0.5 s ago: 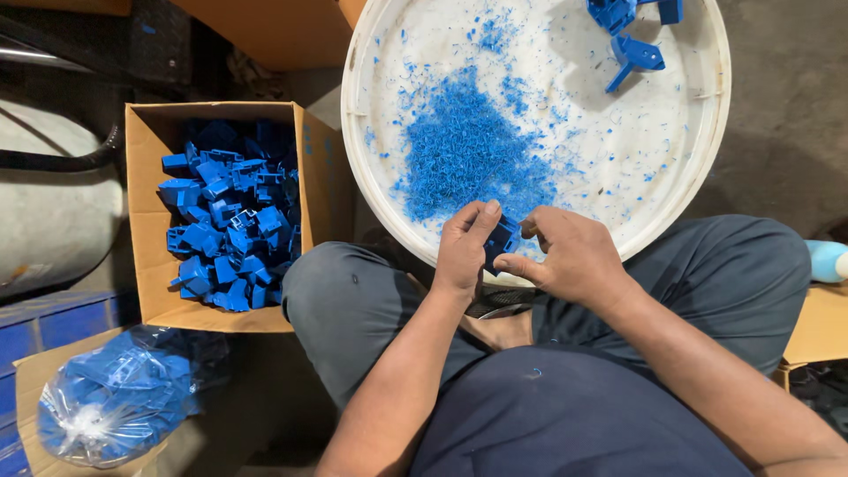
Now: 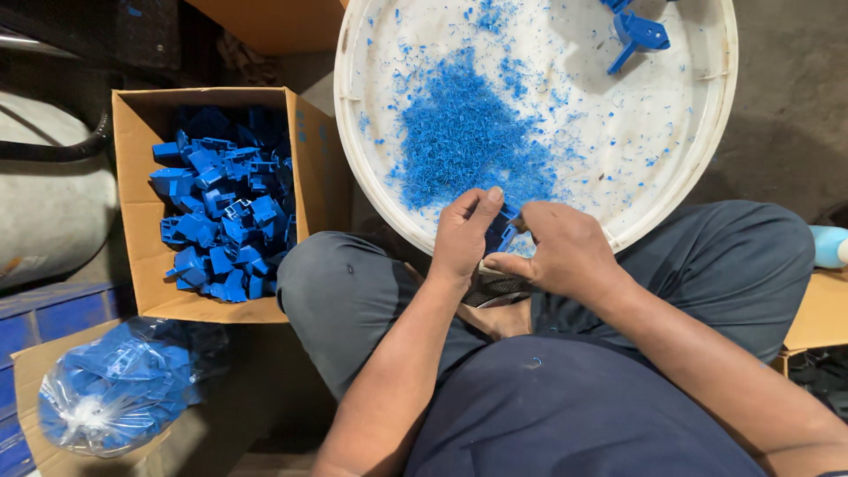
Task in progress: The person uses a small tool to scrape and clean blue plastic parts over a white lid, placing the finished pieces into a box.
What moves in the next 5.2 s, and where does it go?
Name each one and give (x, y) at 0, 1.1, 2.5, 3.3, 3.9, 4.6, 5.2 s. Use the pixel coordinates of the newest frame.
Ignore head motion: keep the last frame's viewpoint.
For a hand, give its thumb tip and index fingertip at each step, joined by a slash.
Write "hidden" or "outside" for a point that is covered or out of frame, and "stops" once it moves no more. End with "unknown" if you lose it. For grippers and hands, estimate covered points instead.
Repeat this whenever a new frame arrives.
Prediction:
blue plastic part: (501, 229) (493, 203) (494, 203) (494, 229) (495, 230) (499, 232) (490, 218)
left hand: (495, 194)/(499, 215) (484, 211)/(488, 207) (492, 218)/(491, 215) (483, 184)/(484, 208) (489, 185)/(486, 210) (494, 187)/(487, 214) (504, 193)/(497, 203)
right hand: (491, 263)/(524, 226) (497, 238)/(523, 230) (495, 234)/(527, 242) (512, 239)/(509, 229) (510, 241)/(511, 232) (508, 244)/(510, 225) (536, 216)/(526, 206)

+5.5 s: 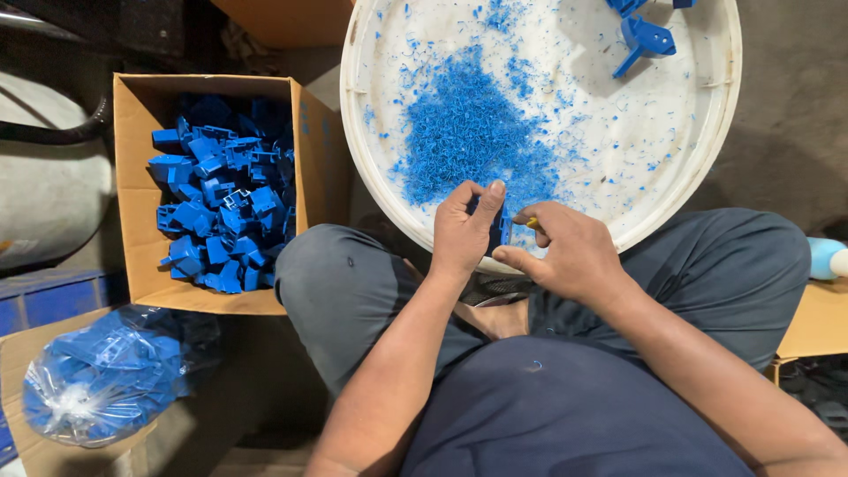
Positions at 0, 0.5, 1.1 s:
right hand: (500, 256)/(521, 220) (497, 258)/(525, 225) (493, 267)/(524, 237)

